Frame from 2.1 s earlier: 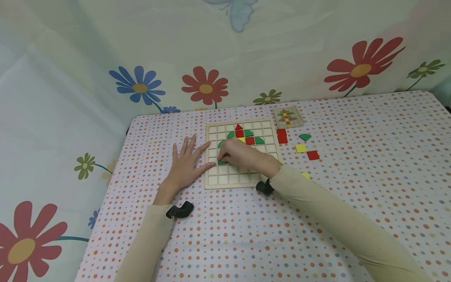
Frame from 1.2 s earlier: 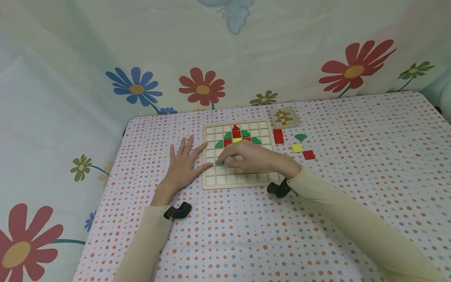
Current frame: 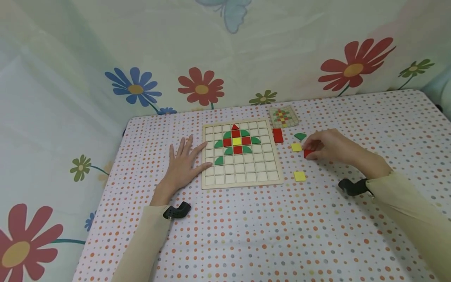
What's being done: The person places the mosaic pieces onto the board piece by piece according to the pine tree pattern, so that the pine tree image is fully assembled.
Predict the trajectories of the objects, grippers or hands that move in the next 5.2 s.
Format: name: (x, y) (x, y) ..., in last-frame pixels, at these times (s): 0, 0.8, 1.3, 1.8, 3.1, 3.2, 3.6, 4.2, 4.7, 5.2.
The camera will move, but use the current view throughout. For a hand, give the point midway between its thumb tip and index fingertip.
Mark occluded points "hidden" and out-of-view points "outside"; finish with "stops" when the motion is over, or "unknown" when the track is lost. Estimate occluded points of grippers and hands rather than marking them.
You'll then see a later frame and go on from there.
red square tile: (309, 154) (292, 153) (235, 156) (229, 159) stops
right hand: (316, 155) (298, 157) (242, 155) (234, 158) (260, 159) (275, 156) (307, 150) stops

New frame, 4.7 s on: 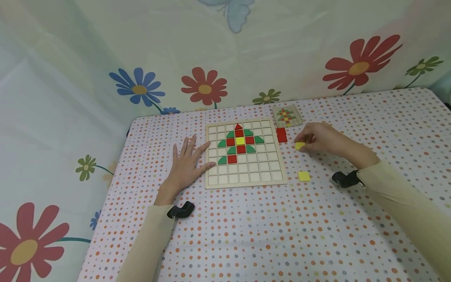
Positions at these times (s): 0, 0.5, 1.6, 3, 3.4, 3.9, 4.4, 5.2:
yellow square tile: (300, 146) (299, 145) (303, 148) (242, 158) stops
right hand: (308, 147) (309, 148) (310, 150) (250, 157) (249, 157) (252, 158) (287, 140) (290, 144)

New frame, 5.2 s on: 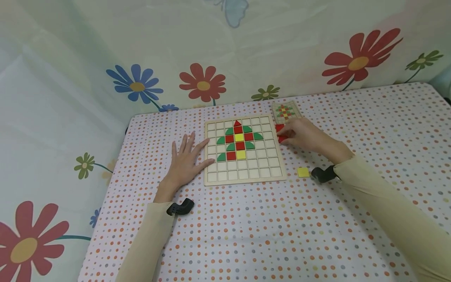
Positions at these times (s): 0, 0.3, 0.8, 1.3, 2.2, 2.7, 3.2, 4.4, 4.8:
red square tile: (282, 139) (287, 142) (283, 141) (252, 151) stops
green quarter-circle tile: (303, 132) (303, 132) (303, 132) (303, 132) (303, 132) (303, 132) hidden (294, 133) (263, 148)
right hand: (290, 140) (294, 145) (290, 143) (261, 150) (259, 153) (261, 154) (306, 128) (302, 137) (273, 151)

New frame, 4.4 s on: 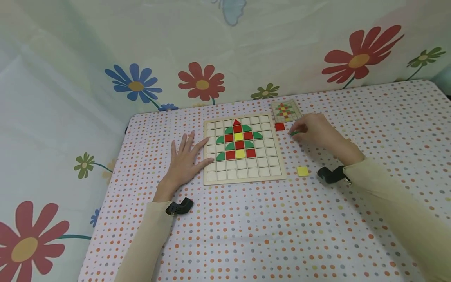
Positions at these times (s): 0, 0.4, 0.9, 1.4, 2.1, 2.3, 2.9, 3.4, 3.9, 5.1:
green quarter-circle tile: (294, 132) (262, 147) (259, 151) stops
red square tile: (280, 126) (280, 126) (280, 126) (280, 126) (280, 126) (280, 126) (279, 126) (281, 124) (288, 134) (240, 163)
right hand: (302, 136) (272, 151) (269, 150) (268, 151) (268, 152) (270, 149) (286, 126) (288, 127) (294, 136) (250, 161)

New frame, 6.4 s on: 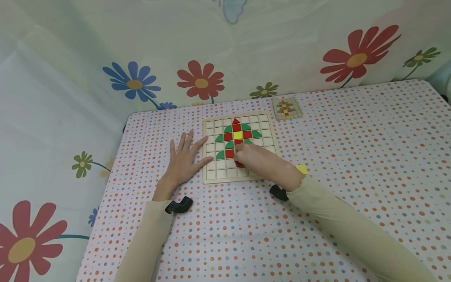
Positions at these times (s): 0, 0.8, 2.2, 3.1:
yellow square tile: (302, 168) hidden (301, 170) (259, 170)
right hand: (252, 164) (264, 166) (306, 174) (267, 171)

